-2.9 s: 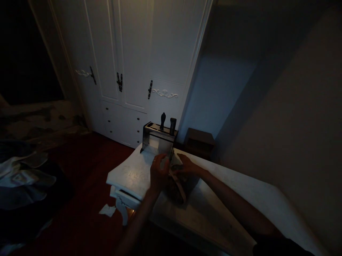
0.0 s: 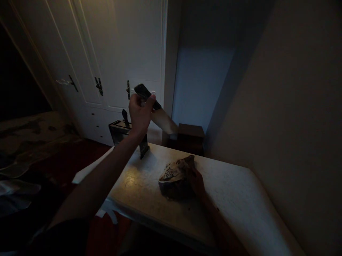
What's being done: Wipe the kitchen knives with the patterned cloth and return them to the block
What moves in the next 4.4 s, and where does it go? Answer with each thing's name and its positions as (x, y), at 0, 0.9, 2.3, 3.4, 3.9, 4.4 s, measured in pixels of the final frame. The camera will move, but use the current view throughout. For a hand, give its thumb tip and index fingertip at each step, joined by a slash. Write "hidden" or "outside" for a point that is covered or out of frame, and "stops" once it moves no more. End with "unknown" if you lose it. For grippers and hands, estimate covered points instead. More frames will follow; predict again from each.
patterned gray cloth: (177, 178) (185, 181) (185, 179) (187, 165) (189, 160) (190, 163)
black-handled cleaver: (159, 115) (181, 166) (181, 154) (171, 147) (179, 154) (190, 151)
left hand: (155, 94)/(146, 99) (163, 172)/(163, 168) (176, 166)/(173, 169) (168, 160)/(166, 163) (173, 167)/(169, 167) (170, 170)/(170, 172)
right hand: (187, 169)/(185, 166) (206, 164)/(196, 164) (193, 169)/(197, 164) (189, 161)/(191, 148) (193, 161)/(195, 149) (171, 165)/(175, 153)

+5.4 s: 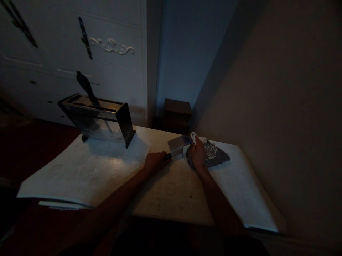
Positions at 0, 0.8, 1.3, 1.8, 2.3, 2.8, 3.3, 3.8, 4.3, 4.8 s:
patterned gray cloth: (209, 153) (198, 151) (209, 153) (213, 156) (213, 156) (204, 152) (191, 150) (191, 151) (192, 154) (192, 154)
black-handled cleaver: (176, 147) (173, 153) (177, 149) (178, 147) (177, 140) (175, 139) (173, 137) (173, 135) (172, 129) (179, 132)
left hand: (171, 160)/(164, 158) (170, 161)/(165, 160) (171, 161)/(165, 160) (170, 160)/(165, 159) (169, 156)/(165, 154) (168, 155)/(165, 154) (167, 155)/(165, 153) (166, 155)/(165, 154) (167, 153)/(164, 150) (170, 155)/(167, 151)
right hand: (194, 143)/(193, 137) (178, 150)/(173, 139) (189, 142)/(190, 135) (197, 140)/(195, 139) (200, 141)/(198, 139) (189, 144)/(189, 140) (177, 156)/(173, 149) (176, 158)/(171, 150) (177, 159)/(172, 150) (178, 154)/(174, 147)

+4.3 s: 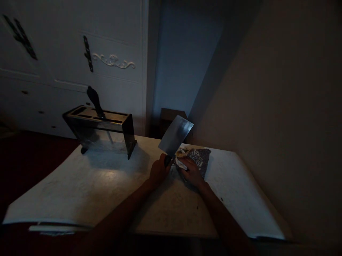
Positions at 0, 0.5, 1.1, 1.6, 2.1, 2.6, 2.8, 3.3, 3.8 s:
patterned gray cloth: (196, 162) (197, 162) (197, 162) (199, 164) (204, 165) (203, 164) (201, 163) (201, 163) (195, 161)
black-handled cleaver: (175, 138) (182, 140) (183, 144) (185, 146) (185, 149) (184, 148) (180, 146) (177, 143) (185, 144)
right hand: (181, 167)/(176, 159) (182, 163)/(178, 156) (178, 163)/(176, 159) (183, 160)/(185, 157) (195, 156)/(198, 155) (184, 162)/(188, 156) (178, 168)/(182, 156) (186, 168)/(182, 160) (177, 160)/(171, 153)

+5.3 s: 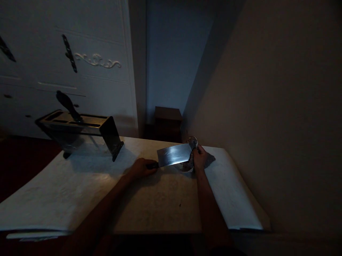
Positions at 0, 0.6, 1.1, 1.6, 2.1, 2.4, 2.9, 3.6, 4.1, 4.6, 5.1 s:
patterned gray cloth: (194, 159) (190, 159) (192, 159) (191, 158) (177, 161) stops
black-handled cleaver: (171, 156) (167, 148) (164, 145) (161, 143) (164, 143) (170, 147) (168, 147) (157, 140) (151, 139) (149, 140) (159, 141)
left hand: (156, 169)/(157, 167) (156, 163)/(156, 162) (156, 160)/(154, 159) (155, 160)/(153, 155) (154, 162)/(153, 160) (154, 164)/(154, 162) (155, 164)/(155, 162) (155, 159)/(152, 164) (148, 153)/(150, 161) (149, 158)/(144, 162) (156, 165)/(152, 166)
right hand: (196, 149)/(193, 147) (191, 149)/(188, 145) (180, 149)/(180, 144) (173, 159)/(168, 155) (162, 161)/(158, 159) (159, 158)/(159, 157) (166, 154)/(169, 156) (172, 154)/(175, 153) (169, 156)/(172, 154) (161, 161)/(160, 156) (159, 160)/(159, 157)

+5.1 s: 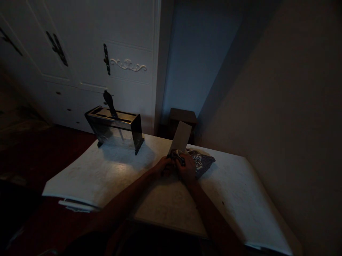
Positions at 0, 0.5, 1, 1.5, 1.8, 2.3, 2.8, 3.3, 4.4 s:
patterned gray cloth: (197, 162) (203, 163) (200, 162) (199, 161) (203, 160) (208, 162) (208, 161) (211, 162) (192, 166)
black-handled cleaver: (179, 141) (174, 139) (182, 141) (188, 140) (184, 148) (185, 149) (186, 152) (185, 158) (183, 149)
left hand: (174, 162)/(170, 163) (172, 159)/(167, 160) (177, 162)/(172, 163) (177, 165)/(172, 165) (176, 167)/(172, 166) (176, 167)/(170, 165) (176, 168)/(170, 167) (177, 173)/(171, 170) (175, 166)/(171, 166)
right hand: (177, 159)/(178, 156) (189, 153)/(192, 153) (182, 161)/(181, 154) (180, 158)/(178, 148) (187, 154)/(188, 144) (201, 153)/(200, 147) (195, 155)/(193, 148) (199, 151)/(202, 144) (196, 151)/(196, 148)

